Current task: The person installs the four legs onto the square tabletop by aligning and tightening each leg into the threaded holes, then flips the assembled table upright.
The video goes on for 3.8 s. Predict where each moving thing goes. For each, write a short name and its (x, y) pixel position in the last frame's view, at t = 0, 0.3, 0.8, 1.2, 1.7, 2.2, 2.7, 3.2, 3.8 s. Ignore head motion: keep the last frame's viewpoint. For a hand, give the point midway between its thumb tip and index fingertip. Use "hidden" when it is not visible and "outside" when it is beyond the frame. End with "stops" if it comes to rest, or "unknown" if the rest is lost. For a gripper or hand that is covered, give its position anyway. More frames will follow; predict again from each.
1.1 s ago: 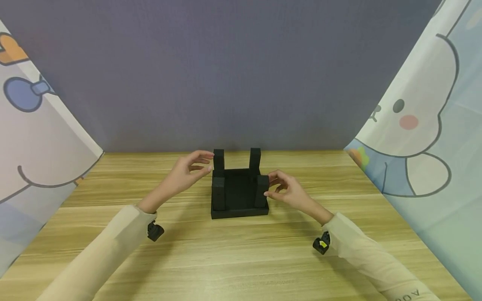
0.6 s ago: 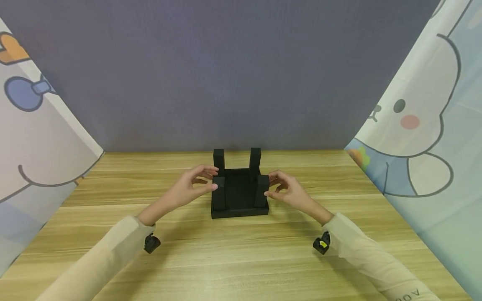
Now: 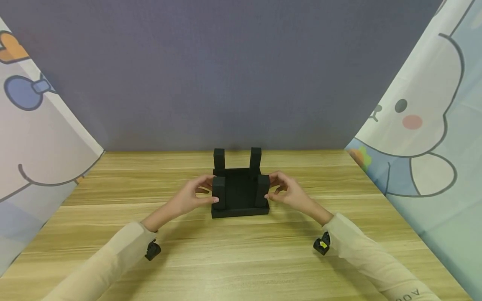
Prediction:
small black four-legged table: (240, 188) (240, 188) (240, 188) (240, 188) (239, 186) (240, 184) (241, 181) (241, 177) hidden
left hand: (215, 191) (216, 193) (215, 194) (214, 190) (213, 180) (212, 171) (212, 161) (211, 154) unknown
right hand: (265, 191) (265, 193) (264, 193) (266, 188) (267, 178) (267, 170) (267, 161) (267, 156) unknown

